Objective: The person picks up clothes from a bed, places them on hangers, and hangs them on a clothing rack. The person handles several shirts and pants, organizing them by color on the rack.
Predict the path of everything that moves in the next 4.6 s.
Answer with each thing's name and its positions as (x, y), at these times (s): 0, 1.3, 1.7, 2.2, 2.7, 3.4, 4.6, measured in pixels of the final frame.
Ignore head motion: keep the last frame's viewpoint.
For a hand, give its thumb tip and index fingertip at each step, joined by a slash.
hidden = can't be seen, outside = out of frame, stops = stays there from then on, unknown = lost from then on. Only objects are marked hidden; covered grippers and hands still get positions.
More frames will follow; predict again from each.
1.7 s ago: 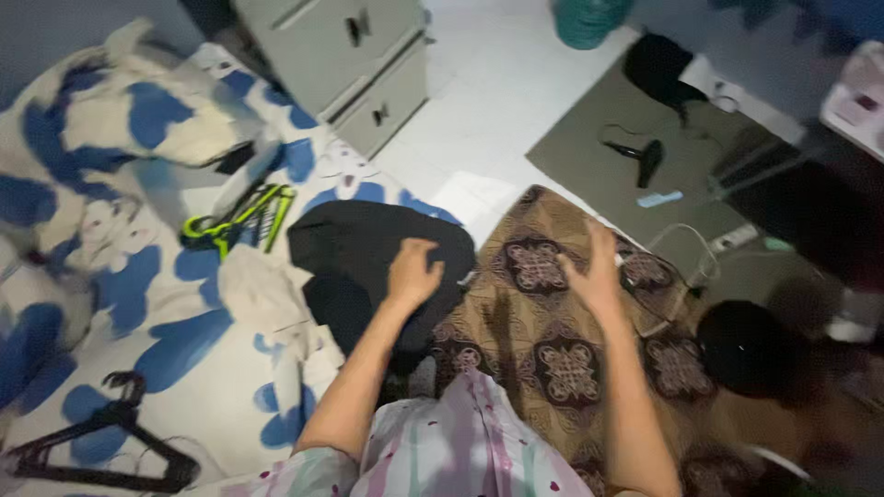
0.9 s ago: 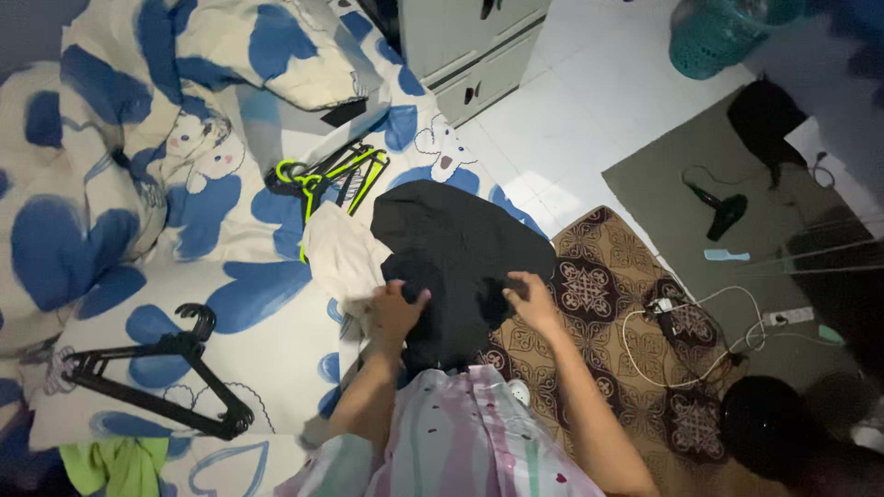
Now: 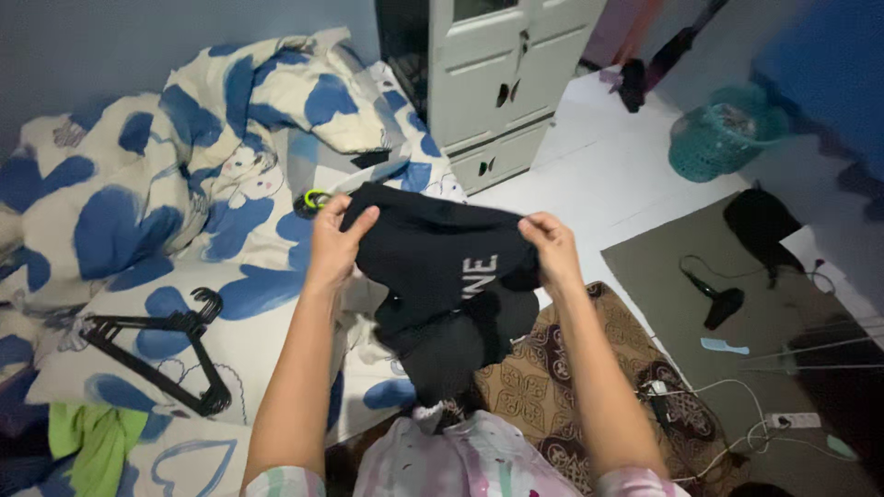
black CELINE T-shirt: (442, 276) (534, 317) (544, 352) (431, 390) (240, 449) (235, 431) outside
black plastic hanger: (163, 352) (163, 352) (163, 352) (163, 352) (163, 352) (152, 343) outside
left hand: (374, 208)/(364, 208) (568, 306)/(548, 289) (517, 347)/(515, 342) (304, 409)/(300, 390) outside/(72, 493) (84, 470)/(82, 426) outside
right hand: (525, 223)/(524, 226) (637, 282)/(631, 274) (562, 335)/(560, 322) (423, 373)/(418, 354) (217, 350)/(239, 344) (197, 335)/(202, 334) outside

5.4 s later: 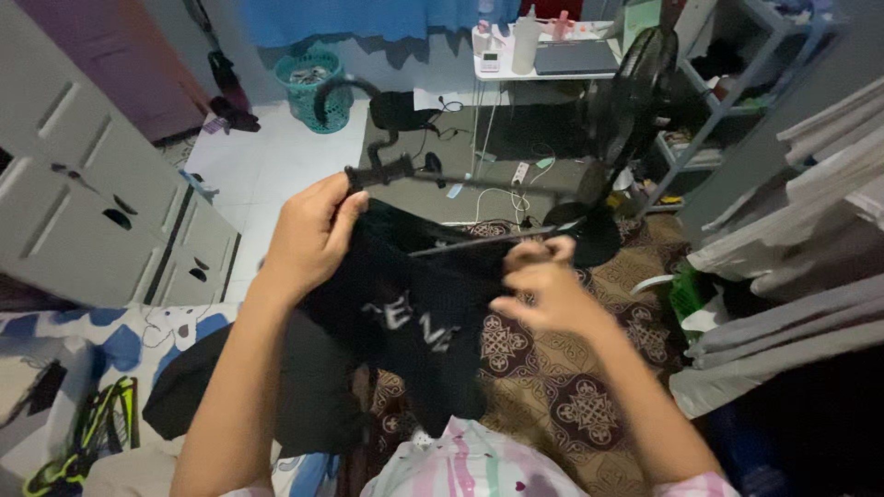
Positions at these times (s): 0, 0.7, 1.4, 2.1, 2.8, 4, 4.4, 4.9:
black CELINE T-shirt: (407, 318) (367, 273) (427, 259) (616, 241) (837, 297) outside outside outside
black plastic hanger: (421, 200) (366, 204) (477, 204) (746, 145) outside outside outside outside
left hand: (362, 194)/(354, 196) (342, 201)/(324, 201) (394, 204)/(386, 181) (547, 219)/(516, 143) (594, 288)/(589, 282) outside outside outside
right hand: (496, 308)/(510, 289) (468, 217)/(476, 185) (523, 220)/(555, 227) (793, 169)/(814, 186) outside outside outside outside

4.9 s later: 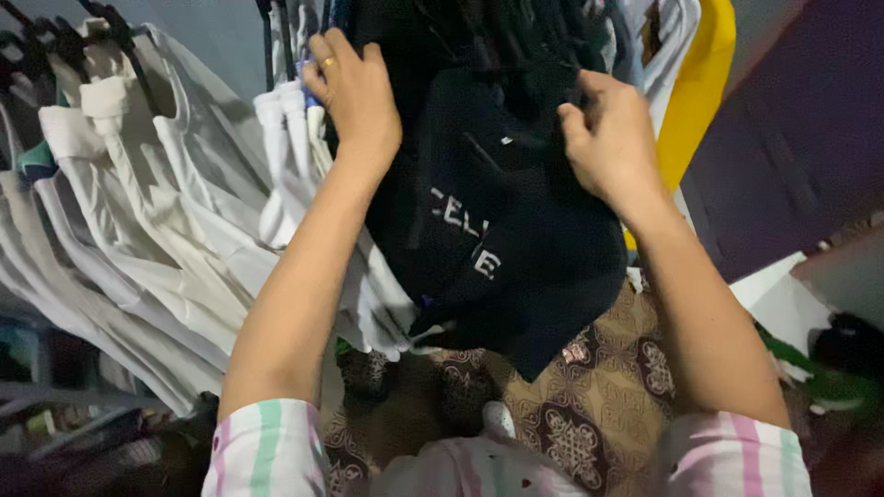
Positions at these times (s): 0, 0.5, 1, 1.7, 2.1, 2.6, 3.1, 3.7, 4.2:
black CELINE T-shirt: (504, 235) (520, 211) (451, 155) (461, 180) (464, 196) (447, 177) hidden hidden hidden
black plastic hanger: (532, 97) (494, 40) outside hidden hidden hidden hidden hidden hidden
left hand: (372, 78)/(370, 50) (410, 83)/(423, 26) (426, 256)/(416, 237) (423, 288)/(417, 282) (424, 287)/(421, 283) (440, 345)/(438, 333) outside outside outside
right hand: (565, 106)/(571, 86) (513, 71)/(518, 38) outside (451, 160)/(450, 128) (486, 297)/(479, 277) (463, 318)/(465, 296) (363, 453)/(332, 427) outside outside

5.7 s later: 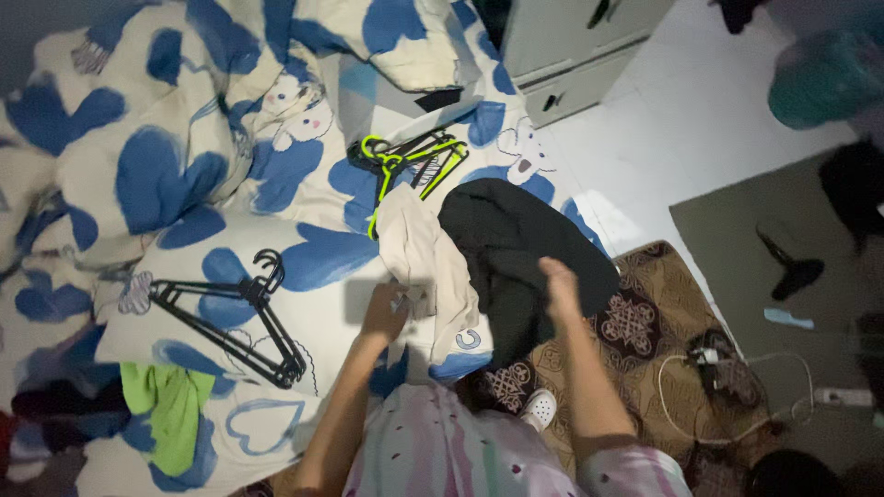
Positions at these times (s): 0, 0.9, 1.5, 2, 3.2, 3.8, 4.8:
black button-up shirt: (522, 262) (670, 341) (764, 382) (788, 420) (819, 346) (782, 408) (371, 427)
black plastic hanger: (232, 320) (232, 320) (232, 320) (232, 320) (232, 320) (232, 320) (250, 325)
beige garment: (428, 269) (480, 274) stops
left hand: (409, 303)/(406, 290) (580, 317)/(585, 252) (830, 336)/(787, 319) outside outside (795, 434)/(833, 386) (292, 485)/(270, 474)
right hand: (541, 259)/(538, 256) (849, 404)/(819, 356) outside outside outside outside (289, 338)/(306, 326)

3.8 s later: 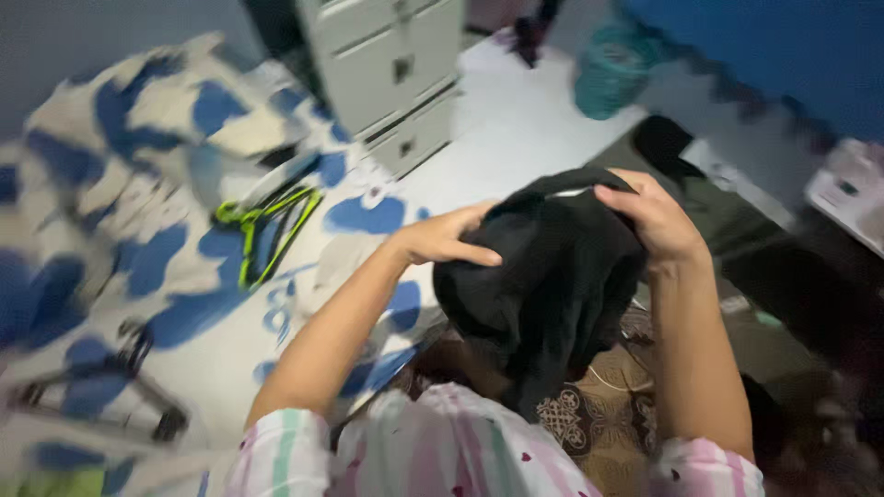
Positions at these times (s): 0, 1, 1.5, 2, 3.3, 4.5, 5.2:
black button-up shirt: (546, 276) (218, 441) (246, 408) (384, 372) (836, 477) (736, 427) (768, 468)
black plastic hanger: (108, 389) (112, 399) (165, 336) (547, 334) outside outside outside
left hand: (485, 258)/(505, 222) outside/(112, 491) (198, 409)/(196, 394) (423, 330)/(423, 316) outside (837, 348)/(805, 318) (841, 396)/(808, 364)
right hand: (604, 190)/(590, 187) (165, 403)/(184, 388) (233, 324)/(233, 322) (608, 386)/(605, 369) outside outside outside

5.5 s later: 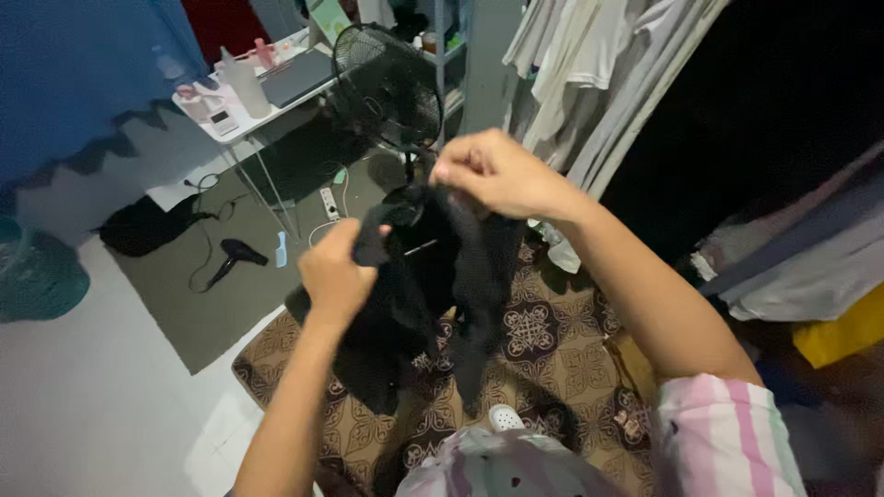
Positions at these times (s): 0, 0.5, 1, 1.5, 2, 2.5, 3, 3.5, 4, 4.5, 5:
black button-up shirt: (421, 297) (442, 257) (543, 215) (658, 199) (725, 224) (735, 202) (744, 118) (741, 98) (727, 105) (681, 123) (773, 29)
black plastic hanger: (412, 221) (436, 192) (569, 121) (680, 152) (776, 191) (807, 185) (831, 53) outside outside hidden hidden
left hand: (385, 229)/(361, 234) (376, 159)/(361, 164) (486, 133)/(466, 110) (629, 128)/(616, 114) (765, 55)/(763, 38) (833, 59)/(828, 27) (779, 56)/(800, 59) (746, 88)/(737, 94) (635, 174)/(635, 173) (602, 210)/(598, 205) (578, 101)/(576, 96)
right hand: (441, 168)/(442, 169) (496, 175)/(514, 159) (612, 135)/(630, 130) (712, 180)/(733, 176) (794, 226)/(814, 226) (809, 218)/(817, 215) (799, 86)/(798, 96) outside outside (659, 175)/(673, 160) (670, 82)/(664, 76)

